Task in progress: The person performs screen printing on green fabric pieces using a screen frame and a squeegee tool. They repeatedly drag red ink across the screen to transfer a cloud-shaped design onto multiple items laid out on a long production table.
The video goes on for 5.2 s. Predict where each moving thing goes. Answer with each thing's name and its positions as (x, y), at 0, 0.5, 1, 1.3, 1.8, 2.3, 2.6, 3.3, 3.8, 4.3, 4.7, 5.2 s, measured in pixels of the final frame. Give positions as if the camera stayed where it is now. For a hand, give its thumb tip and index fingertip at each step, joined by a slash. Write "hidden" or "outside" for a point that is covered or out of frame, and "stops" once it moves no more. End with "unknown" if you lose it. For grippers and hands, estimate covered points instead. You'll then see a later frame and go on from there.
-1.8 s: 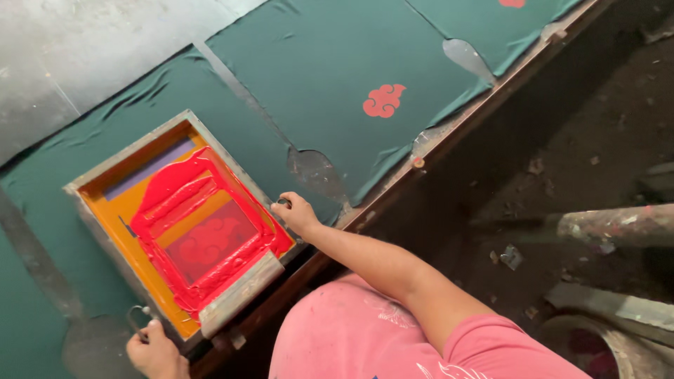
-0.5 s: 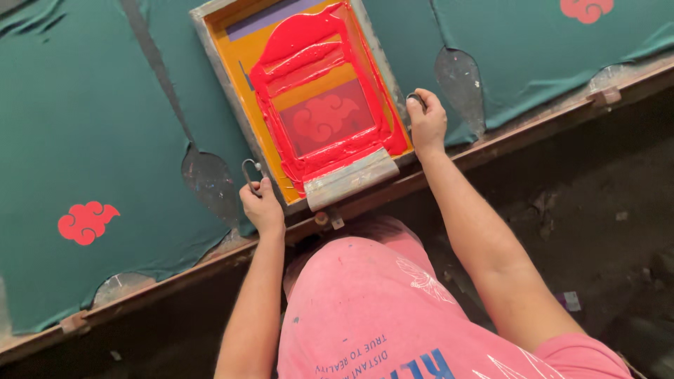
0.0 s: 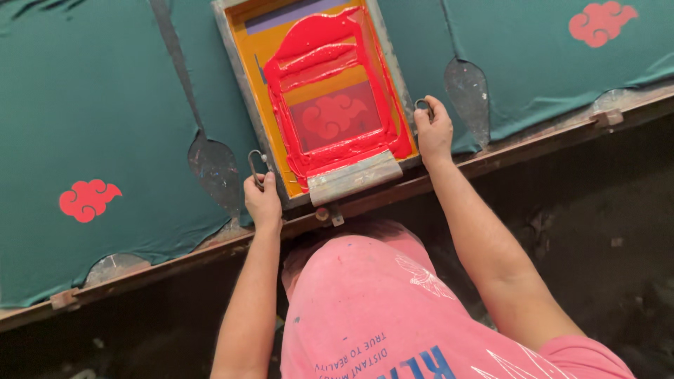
gray metal squeegee: (355, 178) (349, 181) (344, 166) (325, 131) (341, 173) (329, 128) (341, 164) (330, 139) (341, 158) (339, 180) (343, 191) (343, 191)
left hand: (269, 173)/(263, 178) (319, 199)/(309, 187) (312, 187)/(314, 172) (292, 148)/(292, 130) (310, 183)/(311, 168) (304, 138)/(298, 127) (316, 177)/(314, 162) (306, 149)/(301, 137) (314, 171)/(311, 165) (312, 202)/(296, 186) (269, 195)/(245, 189) (277, 187)/(250, 184)
right hand: (419, 109)/(426, 98) (379, 184)/(372, 169) (375, 174)/(368, 161) (357, 127)/(358, 118) (377, 161)/(372, 153) (366, 122)/(362, 113) (374, 159)/(374, 150) (366, 130)/(361, 121) (374, 154)/(368, 146) (370, 184)/(366, 164) (409, 166)/(398, 159) (517, 157)/(486, 159)

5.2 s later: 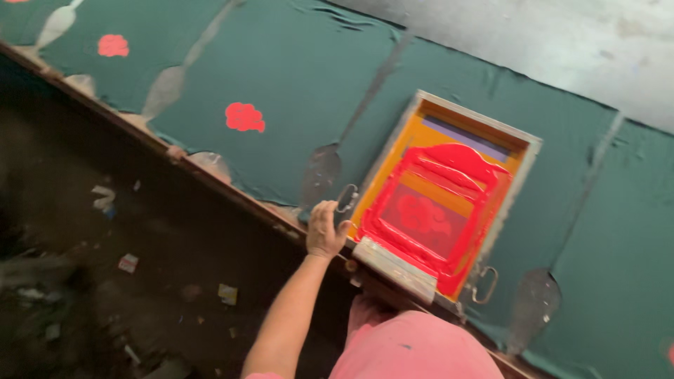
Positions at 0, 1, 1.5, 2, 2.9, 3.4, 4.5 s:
screen printing frame with orange mesh and metal handles: (440, 200) (429, 198) (439, 201) (452, 185) (447, 198) (445, 184) (445, 184)
gray metal squeegee: (395, 270) (395, 270) (395, 277) (414, 278) (412, 283) (408, 289) (435, 189)
left hand: (348, 219)/(333, 200) (345, 205)/(336, 200) (346, 210)/(339, 207) (356, 217)/(351, 214) (358, 215)/(351, 213) (374, 260)/(372, 241) (403, 183)/(410, 171)
right hand: outside/(531, 363) (501, 252)/(493, 248) (513, 286)/(506, 281) (547, 290)/(538, 286) (521, 288)/(531, 287) (428, 321)/(449, 306) (471, 208)/(473, 200)

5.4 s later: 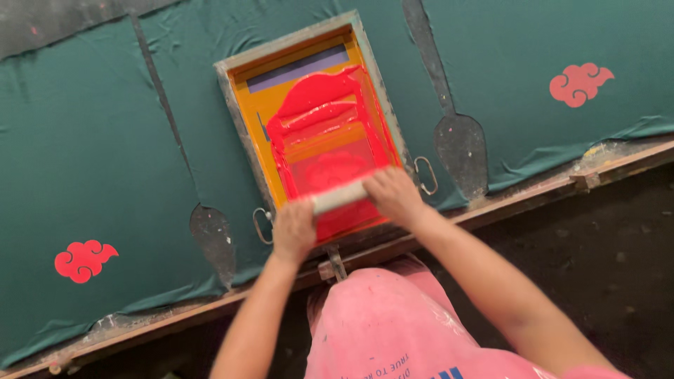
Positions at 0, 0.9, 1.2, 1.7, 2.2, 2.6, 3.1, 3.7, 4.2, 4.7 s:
screen printing frame with orange mesh and metal handles: (321, 133) (321, 133) (321, 133) (321, 133) (321, 133) (321, 133) (306, 139) (283, 118) (301, 111) (315, 124)
gray metal squeegee: (338, 197) (325, 180) (335, 186) (332, 222) hidden hidden hidden (318, 207) (349, 208) (346, 202)
left hand: (316, 211)/(312, 201) (301, 193)/(295, 186) (304, 204)/(303, 195) (311, 241)/(305, 230) (256, 193)/(241, 187) (268, 143)/(258, 142) unknown
right hand: (374, 191)/(370, 186) (351, 174)/(354, 165) (361, 187)/(358, 177) (359, 222)/(360, 209) (377, 194)/(380, 182) (384, 153)/(394, 137) (373, 161)/(389, 142) (384, 129)/(386, 127) (408, 133)/(407, 125) (402, 135)/(412, 126)

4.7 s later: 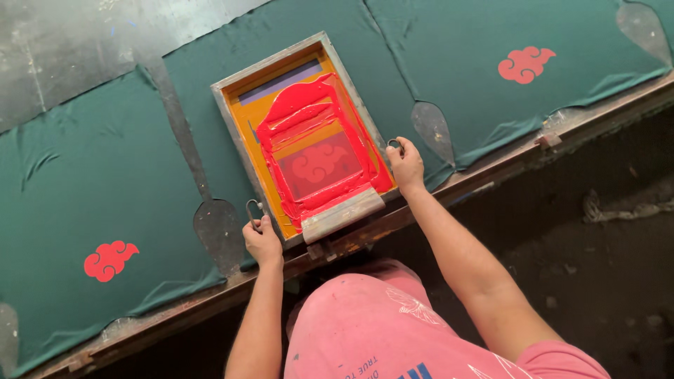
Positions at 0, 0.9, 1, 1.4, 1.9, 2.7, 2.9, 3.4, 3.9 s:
screen printing frame with orange mesh and metal handles: (306, 144) (293, 159) stops
gray metal squeegee: (342, 216) (342, 213) (338, 205) (339, 215) (274, 165) (303, 174) (320, 224) (281, 170) (300, 192)
left hand: (264, 217)/(259, 223) (320, 229)/(310, 217) (323, 225)/(314, 211) (315, 234)/(314, 219) (260, 186)/(253, 175) (285, 187)/(278, 179) (298, 235)/(292, 223) (266, 182)/(256, 174) (282, 206)/(272, 197)
right hand: (389, 149)/(397, 141) (363, 214)/(360, 198) (362, 204)/(355, 192) (364, 216)/(360, 205) (311, 159)/(305, 154) (338, 166)/(333, 160) (351, 216)/(346, 209) (314, 162)/(312, 154) (333, 187)/(326, 177)

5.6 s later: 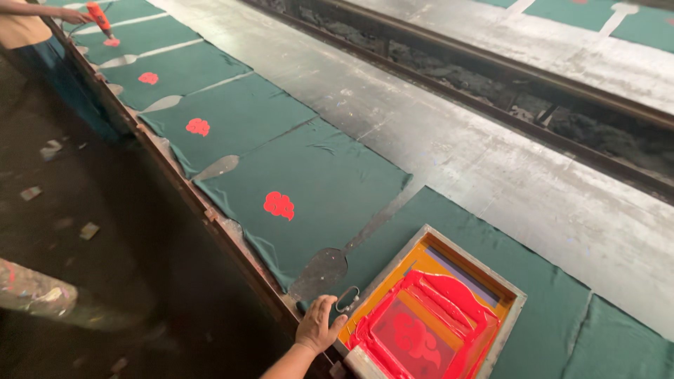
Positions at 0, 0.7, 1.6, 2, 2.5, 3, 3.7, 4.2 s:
screen printing frame with orange mesh and metal handles: (432, 319) (428, 330) (461, 327) (462, 329) (461, 346) (458, 341) stops
gray metal squeegee: (369, 367) outside outside outside outside outside outside (440, 341)
left hand: (345, 316)/(335, 297) (353, 304)/(345, 302) (360, 327)/(356, 323) (362, 326)/(354, 322) (357, 330)/(351, 325) outside outside (415, 328)/(423, 319)

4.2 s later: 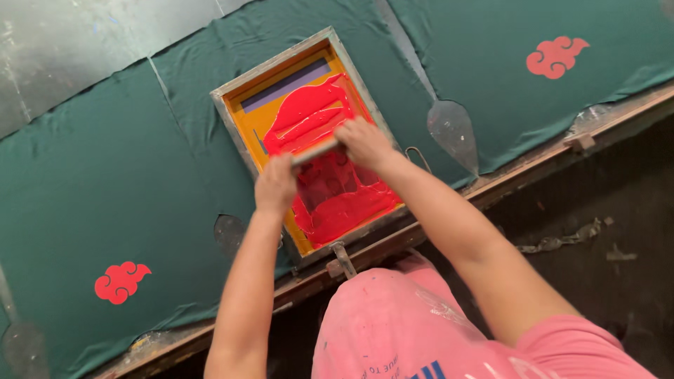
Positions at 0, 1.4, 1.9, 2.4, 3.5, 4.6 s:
screen printing frame with orange mesh and metal handles: (314, 147) (314, 147) (314, 147) (314, 147) (287, 176) (297, 143)
gray metal squeegee: (315, 153) (301, 147) (332, 193) (338, 184) (314, 255) (344, 227)
left hand: (296, 170)/(290, 159) (286, 164)/(277, 155) (315, 210)/(307, 199) (321, 200)/(313, 192) unknown
right hand: (350, 147)/(343, 140) (339, 134)/(331, 129) (369, 183)/(359, 177) (368, 175)/(360, 168) (366, 184)/(367, 164) (398, 142)/(398, 135)

